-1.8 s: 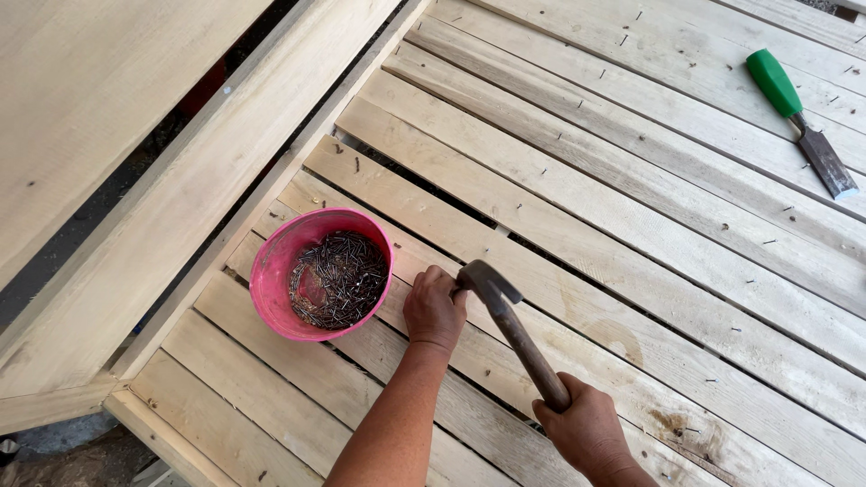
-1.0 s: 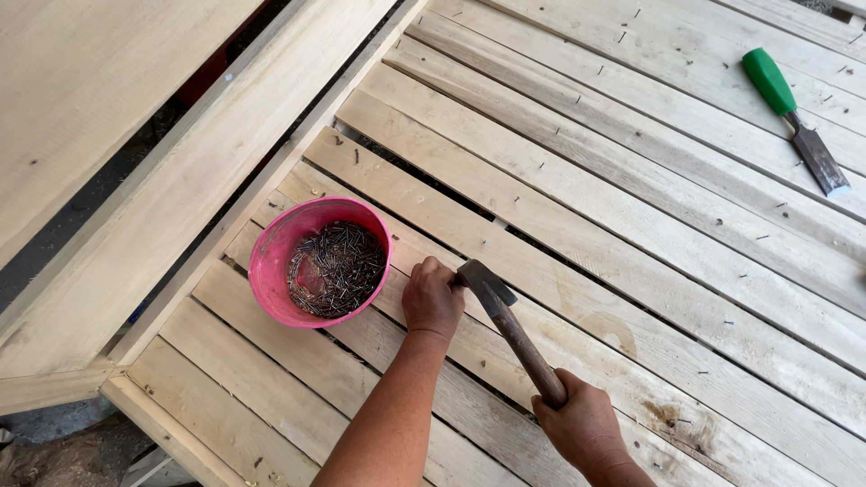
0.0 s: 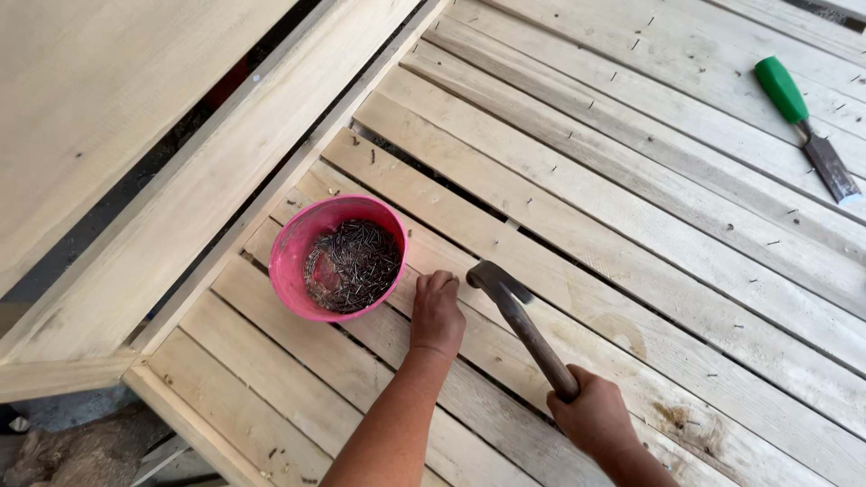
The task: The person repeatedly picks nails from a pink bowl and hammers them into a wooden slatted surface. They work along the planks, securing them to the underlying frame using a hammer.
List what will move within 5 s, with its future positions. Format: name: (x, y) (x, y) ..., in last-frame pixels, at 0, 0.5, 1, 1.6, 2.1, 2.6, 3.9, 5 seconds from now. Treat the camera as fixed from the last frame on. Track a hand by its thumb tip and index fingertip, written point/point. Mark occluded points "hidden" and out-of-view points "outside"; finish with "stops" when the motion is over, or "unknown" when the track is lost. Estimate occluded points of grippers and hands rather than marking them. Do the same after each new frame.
claw hammer with wooden handle: (530, 335) (537, 325) (533, 328) (504, 301) (504, 301) (497, 294) (432, 227) (430, 231)
pink plastic bowl of nails: (338, 257) (338, 257) (338, 257) (338, 257) (338, 257) (350, 256) (458, 189) (458, 189)
left hand: (451, 299)/(457, 282) (453, 297)/(460, 281) (453, 291)/(461, 278) (398, 268)/(391, 249) (397, 260)/(392, 257) (343, 269)/(338, 267) (383, 264)/(374, 257) (367, 257)/(378, 248)
right hand: (547, 390)/(556, 390) (554, 391)/(562, 384) (548, 394)/(555, 386) (505, 362)/(519, 355) (498, 359)/(516, 357) (486, 347)/(501, 352) (453, 272)/(475, 258) (459, 271)/(472, 262)

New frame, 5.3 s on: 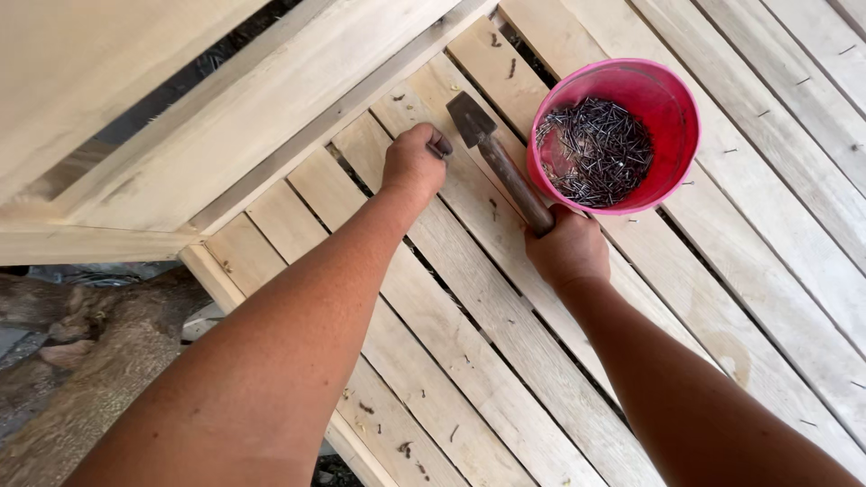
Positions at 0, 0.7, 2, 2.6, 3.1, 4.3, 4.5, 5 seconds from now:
claw hammer with wooden handle: (510, 177) (524, 212) (528, 189) (401, 228) (395, 221) (362, 227) (360, 223) (362, 208)
small metal nail: hidden hidden (252, 223) (252, 229) (264, 222) (271, 222) (270, 220) (254, 222)
left hand: (436, 161)/(445, 152) (440, 221)/(457, 220) (261, 225)/(254, 224) (260, 229)/(251, 228) (274, 216)/(271, 218) (278, 217)/(275, 212) (277, 215)/(272, 210) (295, 243)/(293, 229)
right hand: (529, 227)/(543, 224) (539, 252)/(551, 250) (520, 232)/(539, 226) (423, 268)/(440, 253) (420, 260)/(434, 246) (394, 265)/(413, 255) (394, 260)/(410, 247) (391, 251)/(409, 238)

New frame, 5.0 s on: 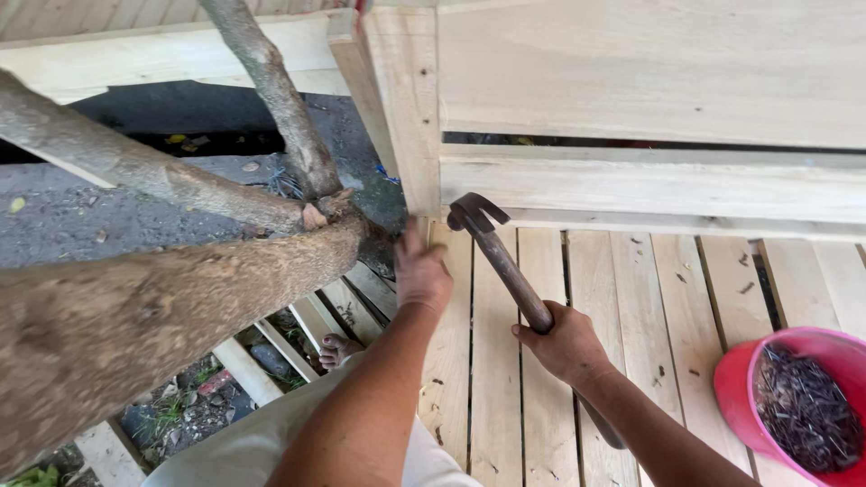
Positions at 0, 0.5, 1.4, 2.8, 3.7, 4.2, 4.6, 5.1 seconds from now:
claw hammer with wooden handle: (516, 281) (503, 276) (504, 270) (558, 279) (540, 272) (548, 272) (552, 276) (554, 277)
left hand: (439, 265)/(445, 256) (439, 259)/(437, 255) (438, 255)/(432, 256) (538, 214)/(532, 212) (742, 429)/(736, 429) (783, 393)/(802, 395) (773, 378)/(781, 375) (764, 384)/(776, 380)
right hand: (511, 329)/(529, 332) (507, 321)/(523, 325) (512, 319)/(527, 321) (563, 317)/(576, 311) (559, 322)/(567, 312) (566, 320)/(573, 314) (572, 322)/(577, 316) (575, 322)/(579, 319)

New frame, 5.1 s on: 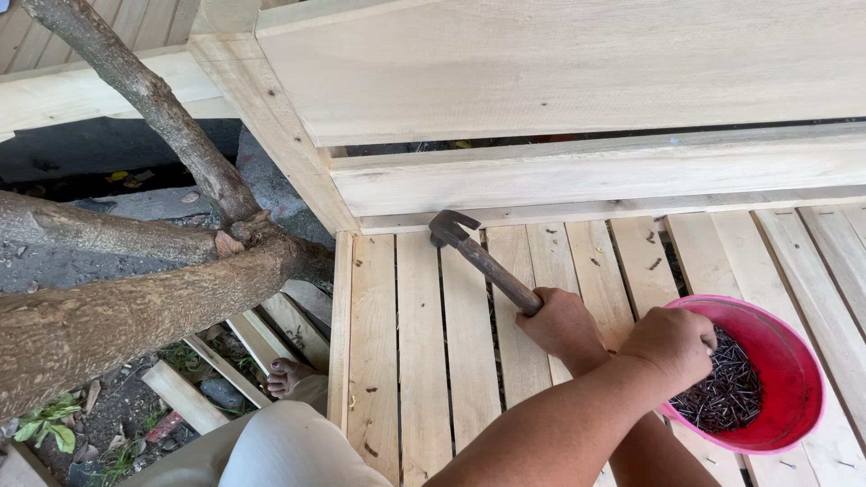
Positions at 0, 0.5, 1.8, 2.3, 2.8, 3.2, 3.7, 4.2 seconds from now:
claw hammer with wooden handle: (498, 275) (500, 273) (514, 279) (515, 283) (516, 288) (509, 288) (494, 287) (504, 283)
small metal nail: (708, 345) hidden (414, 240) (417, 244) (425, 247) (427, 248) (429, 250) (432, 237)
left hand: (699, 353)/(710, 348) (706, 338)/(713, 337) (420, 242)/(420, 239) (419, 241)/(420, 238) (429, 247)/(427, 244) (431, 247)/(428, 244) (431, 249)/(429, 245) (422, 271)/(420, 251)
right hand: (521, 317)/(526, 313) (522, 317)/(527, 315) (527, 325)/(543, 319) (528, 330)/(546, 327) (527, 335)/(546, 331) (513, 338)/(534, 330) (504, 333)/(521, 333) (509, 332)/(527, 331)

